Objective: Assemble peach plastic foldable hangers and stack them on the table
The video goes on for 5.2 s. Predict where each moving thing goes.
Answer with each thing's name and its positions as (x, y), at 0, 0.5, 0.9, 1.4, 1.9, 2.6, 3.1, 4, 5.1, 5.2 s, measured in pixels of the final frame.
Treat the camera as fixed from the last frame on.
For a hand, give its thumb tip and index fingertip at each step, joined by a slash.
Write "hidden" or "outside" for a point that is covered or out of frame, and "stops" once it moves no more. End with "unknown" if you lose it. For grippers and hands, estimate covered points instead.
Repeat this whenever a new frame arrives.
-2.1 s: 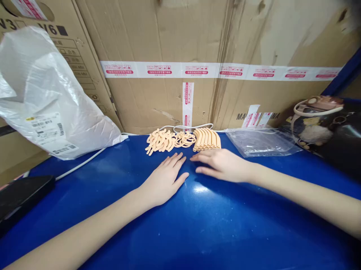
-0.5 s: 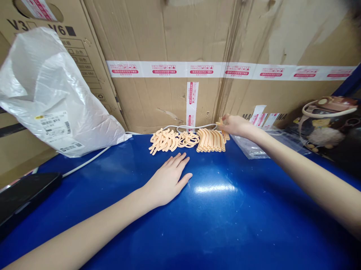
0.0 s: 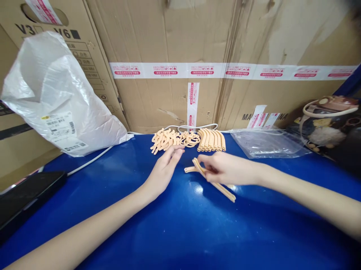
long curved peach hanger arm: (210, 177) (206, 175) (206, 175) (201, 181) (201, 184) stops
long curved peach hanger arm: (212, 180) (208, 179) (208, 179) (202, 184) (202, 188) (203, 191) stops
peach plastic hanger hook: hidden hidden hidden hidden hidden hidden (192, 140) (199, 156) (209, 167) (209, 167)
left hand: (181, 150)/(185, 149) (190, 172)/(189, 174) (192, 176)/(191, 167) (186, 189)/(185, 185) (191, 198)/(185, 187) (150, 140)/(148, 140) (153, 141)/(151, 142) (153, 143)/(152, 147) (155, 142)/(152, 144) (151, 137)/(149, 140)
right hand: (207, 176)/(207, 174) (203, 176)/(199, 173) (203, 182)/(207, 176) (199, 190)/(213, 183) (199, 193)/(212, 187) (191, 146)/(190, 136) (191, 144)/(191, 140) (202, 163)/(206, 163) (212, 172)/(216, 174) (213, 171)/(216, 174)

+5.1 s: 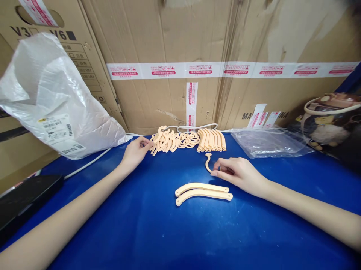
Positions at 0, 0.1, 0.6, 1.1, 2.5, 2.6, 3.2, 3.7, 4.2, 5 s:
long curved peach hanger arm: (202, 186) (202, 186) (202, 186) (202, 186) (202, 186) (202, 186) (202, 186) (202, 186) (203, 185) (169, 174)
peach plastic hanger hook: (209, 168) (208, 168) (210, 169) (209, 169) (210, 169) (210, 169) (209, 169) (214, 146) (211, 149) (209, 152)
small notched peach hanger clip: (154, 140) (154, 139) (186, 167) (183, 163) stops
small notched peach hanger clip: hidden hidden hidden hidden (179, 175) (180, 175) (179, 167) (178, 168) (178, 168) hidden
left hand: (153, 143)/(150, 145) (150, 138)/(147, 141) (175, 166)/(162, 167) (168, 156)/(157, 160) (170, 165)/(164, 165) (179, 169)/(179, 165) (188, 168)/(194, 164) (190, 173)/(191, 166) (189, 196)/(184, 198) (189, 185)/(180, 185)
right hand: (212, 173)/(216, 175) (213, 172)/(216, 175) (219, 159)/(222, 166) (218, 163)/(221, 165) (219, 161)/(221, 165) (220, 158)/(218, 162) (216, 160)/(206, 160) (207, 150)/(211, 157) (203, 158)/(206, 162) (203, 164)/(200, 152)

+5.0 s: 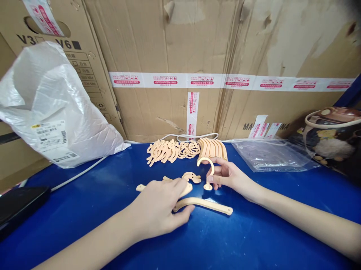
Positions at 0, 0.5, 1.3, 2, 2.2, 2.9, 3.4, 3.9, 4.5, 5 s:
long curved peach hanger arm: (168, 189) (178, 193) (183, 192) (180, 194) (179, 194) (179, 192) (178, 190) (181, 191) stops
long curved peach hanger arm: (202, 202) (212, 206) stops
peach plastic hanger hook: (211, 166) (211, 166) (212, 169) (211, 172) (212, 173) (215, 171) (215, 170) (216, 171) (216, 171) (214, 174)
left hand: (190, 205)/(180, 204) (195, 201)/(191, 202) (198, 199)/(207, 184) (196, 205)/(216, 191) (194, 204)/(213, 192) (195, 200)/(205, 187) (192, 197)/(202, 185) (194, 201)/(207, 187) (194, 200)/(208, 184) (196, 205)/(210, 191)
right hand: (205, 179)/(202, 164) (206, 177)/(203, 163) (209, 182)/(207, 170) (208, 185)/(205, 173) (207, 185)/(205, 173) (207, 185)/(202, 163) (208, 179)/(201, 159) (212, 181)/(201, 161) (212, 183)/(201, 162) (211, 186)/(200, 166)

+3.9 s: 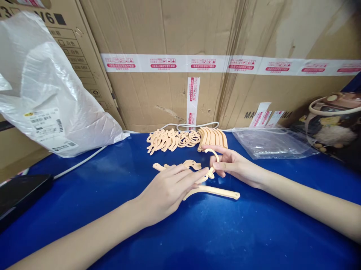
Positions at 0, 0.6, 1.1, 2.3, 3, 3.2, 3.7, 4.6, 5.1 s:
long curved peach hanger arm: (182, 177) (182, 177) (182, 179) (182, 178) (179, 177) (180, 176) (177, 177) (172, 197) (171, 196)
long curved peach hanger arm: (210, 190) (210, 190) (210, 190) (210, 190) (210, 190) (210, 190) (210, 190) (209, 192) (217, 176)
peach plastic hanger hook: (216, 157) (216, 157) (214, 160) (216, 160) (217, 160) (218, 159) (219, 160) (190, 151) (188, 149)
left hand: (194, 185)/(208, 172) (195, 183)/(209, 169) (196, 188)/(211, 175) (194, 186)/(209, 179) (191, 183)/(206, 175) (192, 183)/(207, 176) (199, 186)/(205, 176) (199, 173)/(196, 172) (194, 165)/(198, 172)
right hand: (212, 166)/(201, 148) (212, 168)/(201, 149) (211, 171)/(200, 153) (211, 173)/(200, 153) (209, 171)/(200, 150) (209, 171)/(200, 150) (210, 176)/(201, 152) (208, 201)/(210, 192) (209, 180)/(211, 183)

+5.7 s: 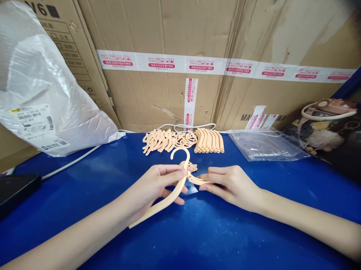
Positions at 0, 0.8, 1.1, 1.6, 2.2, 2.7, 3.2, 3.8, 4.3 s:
long curved peach hanger arm: (162, 205) (161, 205) (160, 204) (162, 203) (168, 198) (161, 198) (160, 198) (158, 192) (157, 190)
long curved peach hanger arm: (212, 184) (212, 184) (211, 186) (211, 188) (211, 189) (211, 190) (211, 191) (213, 194) (208, 179)
peach plastic hanger hook: (186, 153) (188, 157) (188, 155) (188, 154) (189, 155) (192, 156) (192, 159) (195, 166) (192, 161)
left hand: (192, 171)/(195, 170) (193, 174)/(197, 178) (193, 175)/(197, 176) (191, 175)/(196, 178) (192, 174)/(188, 193) (188, 175)/(180, 197) (189, 182)/(182, 200) (192, 190)/(187, 190) (191, 186)/(187, 183)
right hand: (202, 187)/(196, 183) (203, 188)/(194, 179) (204, 190)/(193, 179) (203, 192)/(195, 181) (202, 191)/(203, 188) (200, 192)/(207, 192) (200, 193)/(210, 194) (203, 196)/(211, 199) (211, 180)/(204, 176)

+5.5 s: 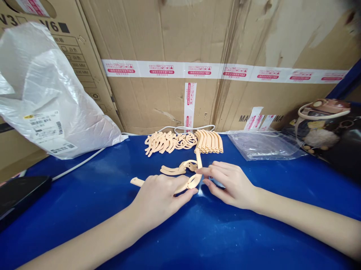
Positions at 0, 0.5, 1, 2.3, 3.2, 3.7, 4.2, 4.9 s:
long curved peach hanger arm: (161, 188) (167, 192) (193, 197) (209, 180) (207, 181) (205, 191) (206, 184) (205, 176)
long curved peach hanger arm: (200, 167) (197, 165) (205, 158) (208, 154) (204, 163) (202, 158) (207, 156) (208, 153)
peach plastic hanger hook: (195, 165) (194, 167) (197, 161) (207, 160) (205, 169) (199, 166) (203, 164) (204, 160)
small notched peach hanger clip: (176, 173) (176, 173) (176, 173) (176, 173) (174, 168) (174, 167) (171, 167) (180, 172)
left hand: (193, 188)/(192, 184) (199, 199)/(193, 195) (199, 198)/(196, 197) (201, 205)/(193, 161) (165, 175)/(179, 165) (162, 175)/(178, 164) (160, 161)/(173, 150) (182, 174)/(184, 175)
right hand: (207, 182)/(197, 175) (205, 182)/(196, 180) (208, 163)/(204, 160) (220, 162)/(206, 153) (201, 172)/(199, 166) (198, 199)/(198, 193) (200, 191)/(198, 186) (200, 182)/(189, 175)

